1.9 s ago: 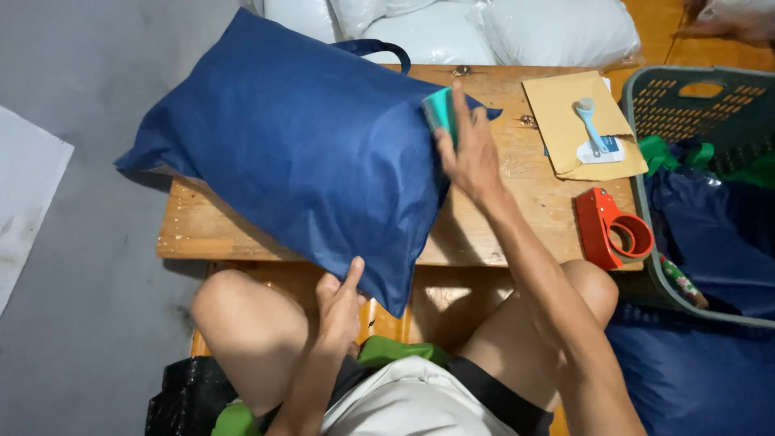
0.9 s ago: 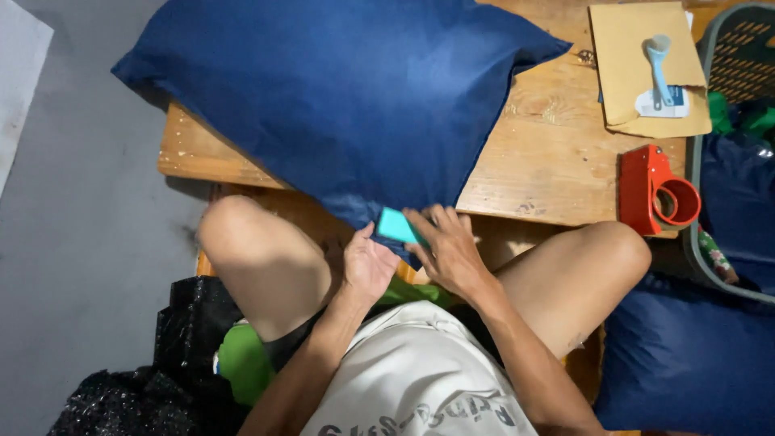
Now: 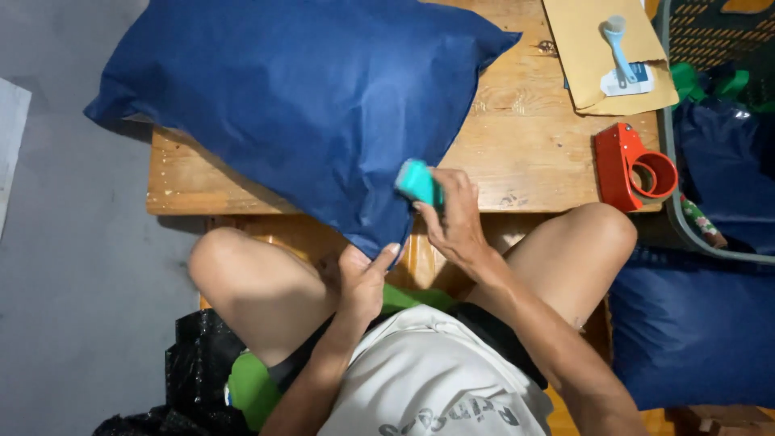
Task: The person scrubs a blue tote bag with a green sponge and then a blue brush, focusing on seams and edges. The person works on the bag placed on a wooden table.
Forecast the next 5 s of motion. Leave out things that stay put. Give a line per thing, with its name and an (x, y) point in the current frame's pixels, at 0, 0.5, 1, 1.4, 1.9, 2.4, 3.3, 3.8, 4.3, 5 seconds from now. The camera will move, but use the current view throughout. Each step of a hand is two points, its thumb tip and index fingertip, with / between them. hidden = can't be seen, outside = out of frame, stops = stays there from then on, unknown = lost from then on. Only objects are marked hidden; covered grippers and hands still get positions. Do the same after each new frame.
blue tote bag: (309, 85) (312, 90) (306, 83) (301, 82) (298, 87) (305, 108) (292, 84) (310, 77) stops
green sponge: (419, 183) (433, 247) (399, 182) (468, 101) (473, 48) (274, 110) (375, 100) (492, 68) (458, 113) (458, 71)
left hand: (399, 242)/(393, 227) (395, 248)/(393, 235) (371, 260)/(362, 250) (370, 262)/(361, 252) (376, 268)/(357, 263) (274, 178)/(267, 181) (351, 88)/(338, 28) (419, 124)/(376, 51) (412, 127)/(379, 54) (411, 132)/(380, 57)
right hand: (416, 201)/(426, 170) (432, 264)/(433, 230) (405, 208)/(379, 191) (457, 121)/(489, 82) (472, 58)/(482, 23) (290, 124)/(267, 95) (377, 137)/(362, 91) (488, 73)/(521, 36) (444, 125)/(458, 89) (448, 89)/(454, 46)

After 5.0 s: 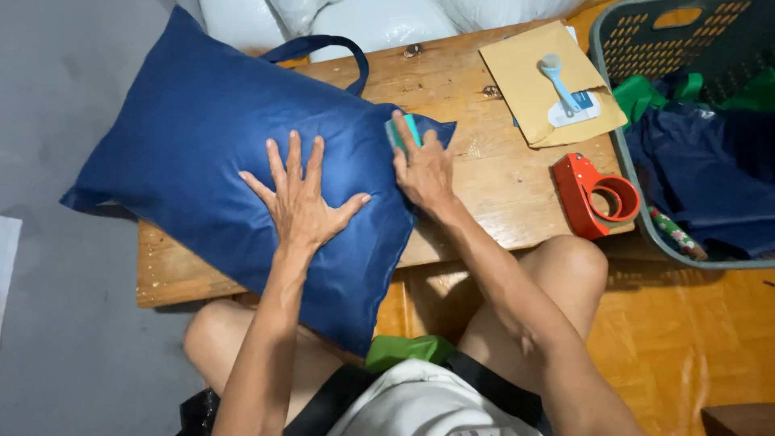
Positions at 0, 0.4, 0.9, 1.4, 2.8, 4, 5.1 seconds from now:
blue tote bag: (260, 167) (263, 169) (254, 152) (258, 154) (257, 157) (253, 152) (280, 164)
green sponge: (402, 133) (456, 104) (377, 217) (392, 139) (428, 213) (408, 208) (518, 122)
left hand: (363, 199)/(319, 140) (324, 217)/(237, 190) (246, 216)/(187, 170) (356, 201)/(328, 145) (363, 223)/(344, 164) (360, 218)/(342, 162) (372, 220)/(339, 162)
right hand: (397, 150)/(394, 112) (444, 113)/(461, 106) (366, 227)/(381, 209) (379, 152)/(407, 88) (413, 236)/(413, 200) (399, 233)/(394, 196) (565, 92)/(562, 89)

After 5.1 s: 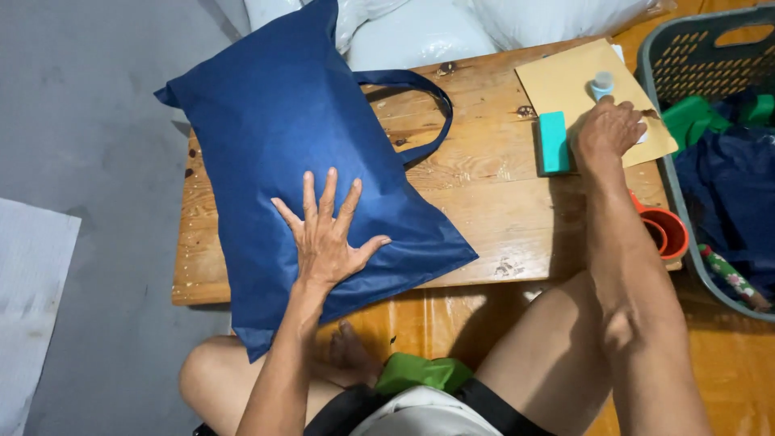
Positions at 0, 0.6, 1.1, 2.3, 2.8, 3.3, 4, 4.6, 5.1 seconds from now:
blue tote bag: (303, 176) (303, 176) (303, 176) (288, 180) (285, 173) (296, 184) (302, 157) (362, 124) (363, 135)
green sponge: (553, 142) (553, 142) (546, 121) (423, 211) (508, 175) (571, 112) stops
light blue brush: (603, 92) (581, 78) (530, 133) (410, 211) (490, 193) (505, 103) (400, 153) (464, 114) (449, 198)
left hand: (389, 238)/(359, 181) (393, 238)/(359, 183) (331, 258)/(282, 215) (341, 271)/(309, 195) (328, 270)/(282, 199) (228, 227)/(209, 224) (259, 201)/(234, 185) (321, 167)/(294, 167) (315, 277)/(313, 271)
right hand: (607, 112)/(604, 109) (587, 112)/(580, 96) (531, 143)/(555, 126) (420, 216)/(427, 193) (500, 205)/(510, 177) (509, 118)/(518, 116) (417, 155)/(416, 172) (474, 122)/(477, 135) (486, 200)/(473, 202)

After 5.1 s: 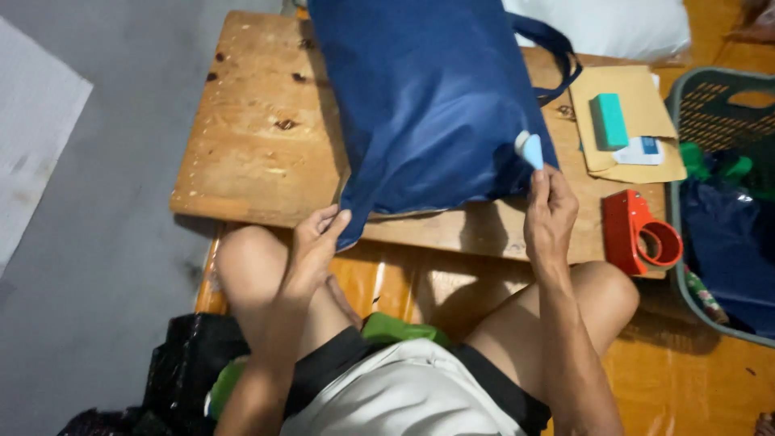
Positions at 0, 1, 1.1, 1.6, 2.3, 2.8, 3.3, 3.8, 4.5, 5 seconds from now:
blue tote bag: (430, 85) (424, 114) (428, 115) (426, 111) (432, 118) stops
light blue brush: (533, 155) (350, 244) (327, 253) (349, 250) (390, 245) (386, 248) (379, 252) stops
left hand: (347, 212)/(339, 208) (327, 243)/(332, 234) (332, 245)/(333, 233) (340, 248)/(342, 239) (227, 245)/(218, 238) (225, 247)/(220, 242) (196, 231)/(196, 226) (207, 227)/(202, 215) (252, 305)/(254, 305) (246, 291)/(242, 290)
right hand: (543, 172)/(527, 173) (366, 262)/(356, 238) (345, 272)/(330, 251) (369, 266)/(357, 244) (396, 258)/(394, 235) (393, 260)/(391, 239) (385, 265)/(382, 244) stops

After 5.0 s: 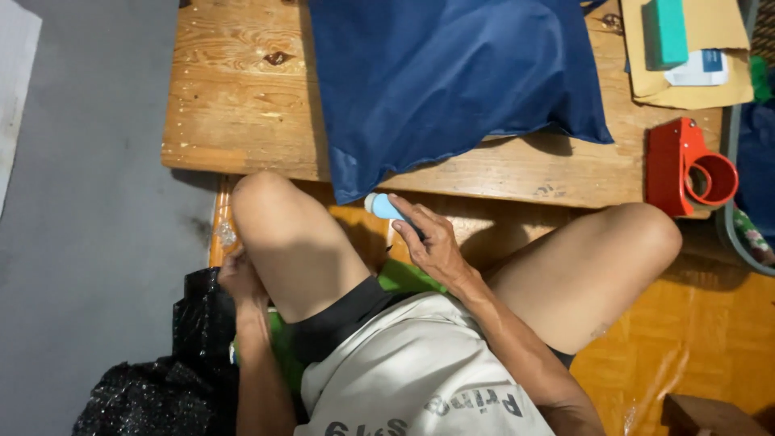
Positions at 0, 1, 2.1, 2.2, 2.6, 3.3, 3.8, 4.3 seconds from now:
light blue brush: (386, 208) (384, 213) (357, 195) (387, 180) (378, 183) (436, 170) (613, 130) (607, 139)
left hand: (253, 246)/(248, 246) (199, 259)/(201, 259) (327, 194)/(332, 197) (329, 193)/(335, 199) (324, 196)/(330, 200) (360, 183)/(365, 176) (370, 181)/(376, 180) (368, 193)/(375, 184)
right hand: (395, 221)/(387, 196) (396, 227)/(387, 204) (381, 217)/(365, 195) (400, 203)/(392, 176) (395, 204)/(383, 182) (432, 185)/(451, 147) (581, 128)/(582, 143) (551, 159)/(556, 158)

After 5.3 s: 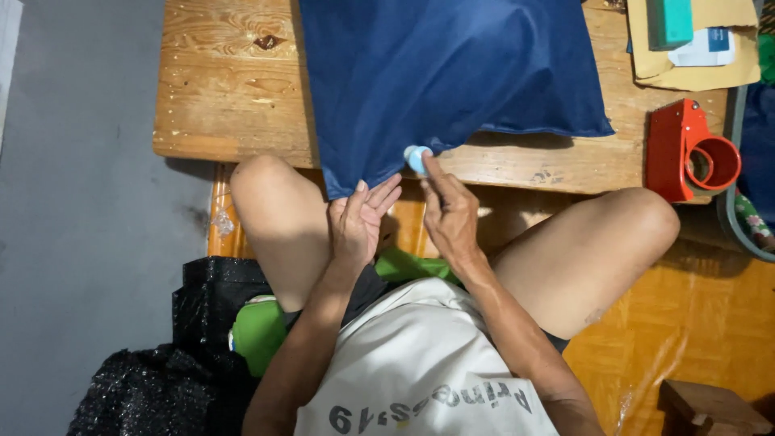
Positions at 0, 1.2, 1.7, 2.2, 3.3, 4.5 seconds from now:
light blue brush: (419, 160) (400, 175) (398, 175) (495, 155) (401, 171) (475, 153)
left hand: (365, 183)/(383, 187) (395, 167)/(399, 165) (384, 173)/(387, 166) (420, 160)/(419, 160) (388, 176)/(391, 168) (427, 163)/(435, 164)
right hand: (427, 185)/(423, 155) (414, 201)/(407, 173) (415, 201)/(401, 176) (494, 176)/(507, 146) (414, 200)/(404, 175) (478, 181)/(481, 150)

